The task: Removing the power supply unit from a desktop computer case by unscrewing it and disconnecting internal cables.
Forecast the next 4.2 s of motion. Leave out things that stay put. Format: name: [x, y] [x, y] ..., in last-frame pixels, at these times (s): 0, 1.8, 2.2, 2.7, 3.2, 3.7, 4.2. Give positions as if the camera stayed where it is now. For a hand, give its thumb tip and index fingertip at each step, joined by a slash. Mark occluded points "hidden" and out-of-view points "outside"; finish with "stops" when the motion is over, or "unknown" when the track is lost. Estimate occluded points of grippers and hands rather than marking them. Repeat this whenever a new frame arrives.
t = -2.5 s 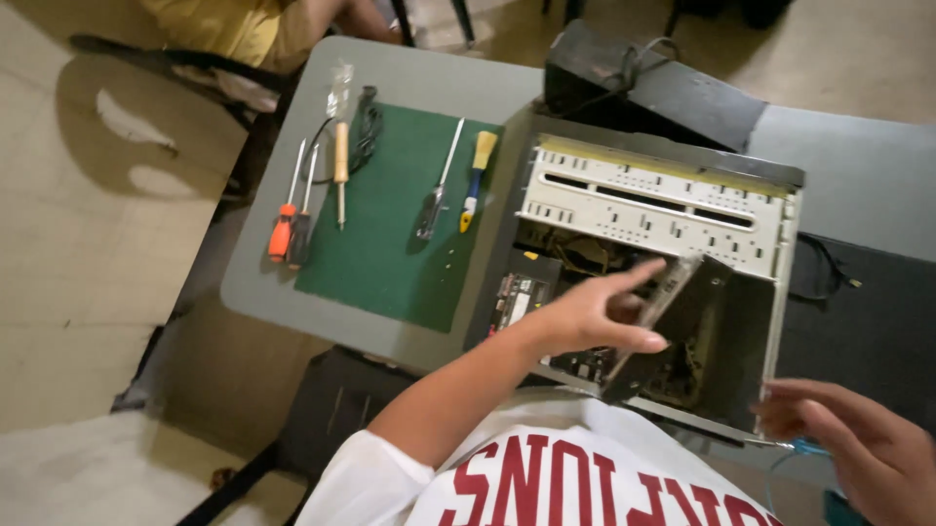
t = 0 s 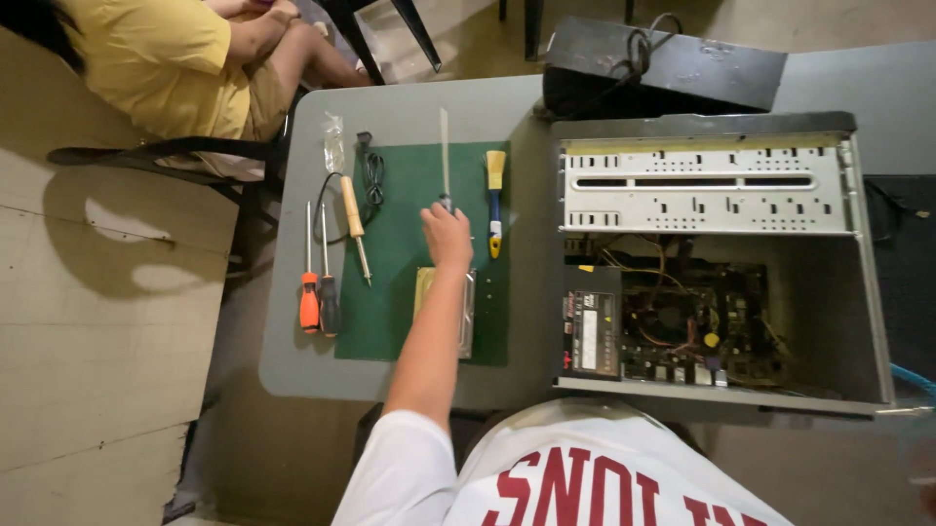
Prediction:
long screwdriver with clear and black handle: [446, 183] hidden [686, 515] [636, 509] [613, 510] [620, 501] [611, 498]
left hand: [456, 212]/[442, 211] [623, 382]/[633, 365] [636, 375]/[636, 367] [637, 280]/[619, 244] stops

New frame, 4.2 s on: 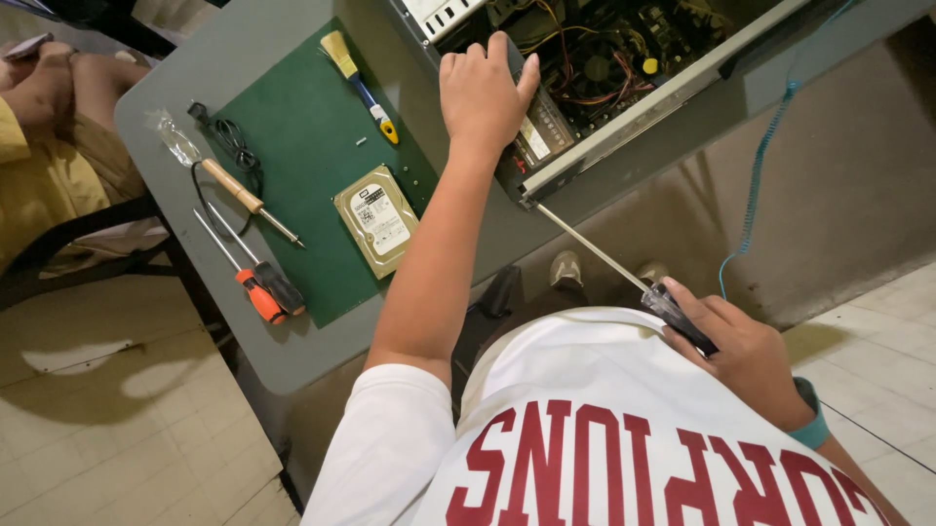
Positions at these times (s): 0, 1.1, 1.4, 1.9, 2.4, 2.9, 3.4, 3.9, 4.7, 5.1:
long screwdriver with clear and black handle: [630, 279] [651, 260] [631, 290] [629, 283] [623, 294] [633, 280] [632, 288] [636, 283] stops
right hand: [668, 332]/[671, 284] [699, 312]/[695, 262] [671, 334]/[653, 325] [662, 336]/[678, 310] [671, 353]/[667, 323] [689, 337]/[687, 297] [679, 345]/[675, 315] [685, 337]/[688, 318] [696, 335]/[704, 315] [697, 326]/[691, 318]

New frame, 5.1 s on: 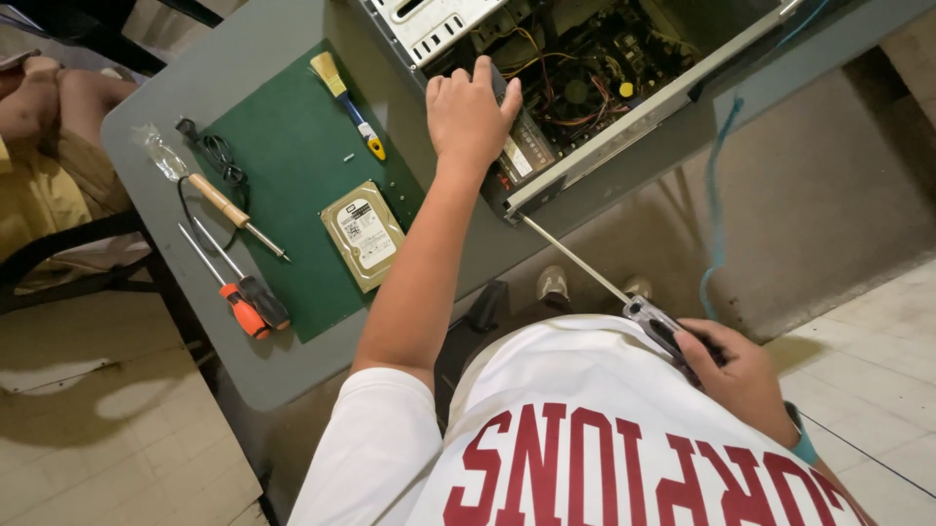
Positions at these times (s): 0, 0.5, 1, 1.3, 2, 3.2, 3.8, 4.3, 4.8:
long screwdriver with clear and black handle: [620, 294] [621, 288] [630, 292] [625, 295] [632, 291] [638, 297] [634, 299] [635, 286] [639, 291]
right hand: [678, 337]/[672, 330] [681, 331]/[687, 314] [679, 344]/[698, 319] [700, 312]/[685, 363] [676, 344]/[687, 315] [684, 349]/[708, 313] [688, 345]/[688, 320] [688, 343]/[711, 292] [687, 339]/[697, 307]

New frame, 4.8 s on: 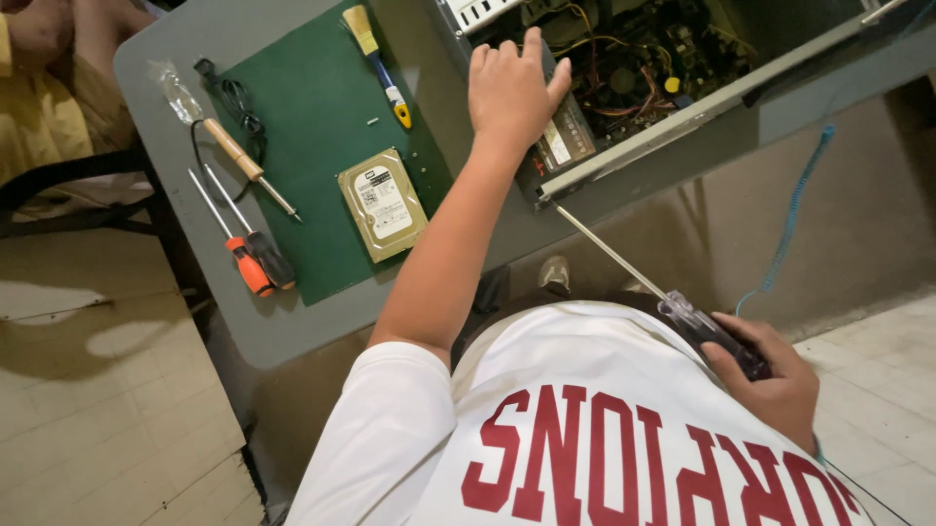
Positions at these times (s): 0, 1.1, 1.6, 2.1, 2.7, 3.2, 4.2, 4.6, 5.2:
long screwdriver with clear and black handle: [661, 295] [666, 304] [672, 307] [664, 308] [670, 291] [662, 300] [645, 301] [650, 294] [623, 236]
left hand: [567, 63]/[532, 27] [543, 212]/[552, 208] [518, 144]/[518, 173] [547, 59]/[518, 66] [542, 54]/[514, 66] [542, 52]/[515, 64] [543, 59]/[517, 66] [543, 56]/[518, 67] [532, 54]/[521, 61]
right hand: [705, 350]/[719, 319] [707, 352]/[730, 335] [704, 362]/[738, 338] [697, 368]/[728, 334] [711, 343]/[734, 318] [704, 358]/[718, 329] [686, 348]/[685, 329] [699, 344]/[714, 324] [592, 239]/[601, 225]

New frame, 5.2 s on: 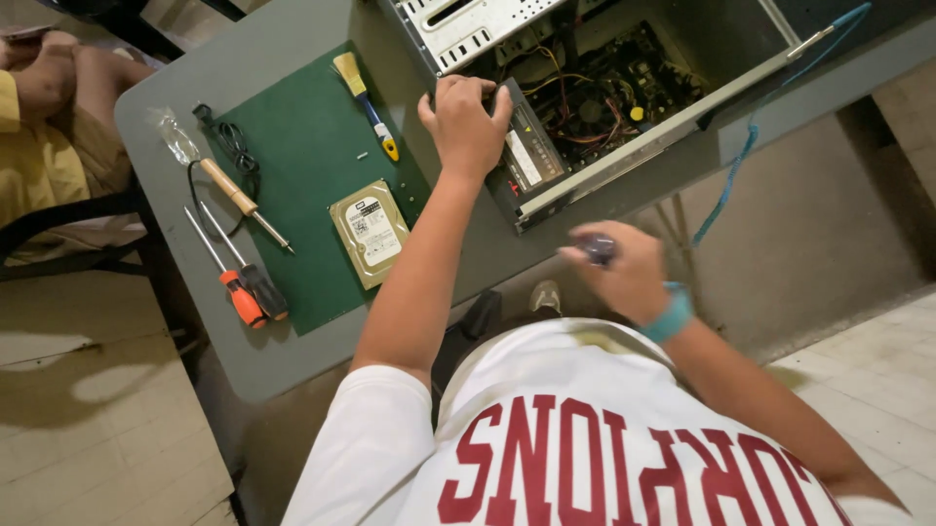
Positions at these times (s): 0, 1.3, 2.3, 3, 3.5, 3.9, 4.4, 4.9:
long screwdriver with clear and black handle: [597, 250] [627, 301] [664, 292] [625, 278] [646, 257] [650, 252] [647, 266] [628, 277]
left hand: [504, 90]/[496, 97] [545, 270]/[576, 270] [514, 97]/[533, 108] [528, 92]/[500, 89] [524, 89]/[500, 93] [525, 91]/[498, 87] [528, 94]/[497, 83] [537, 94]/[502, 86]
right hand: [568, 254]/[576, 241] [557, 322]/[554, 300] [703, 346]/[688, 314] [642, 316]/[654, 301] [680, 286]/[685, 270] [688, 273]/[690, 270] [684, 278]/[683, 292] [658, 304]/[656, 309]

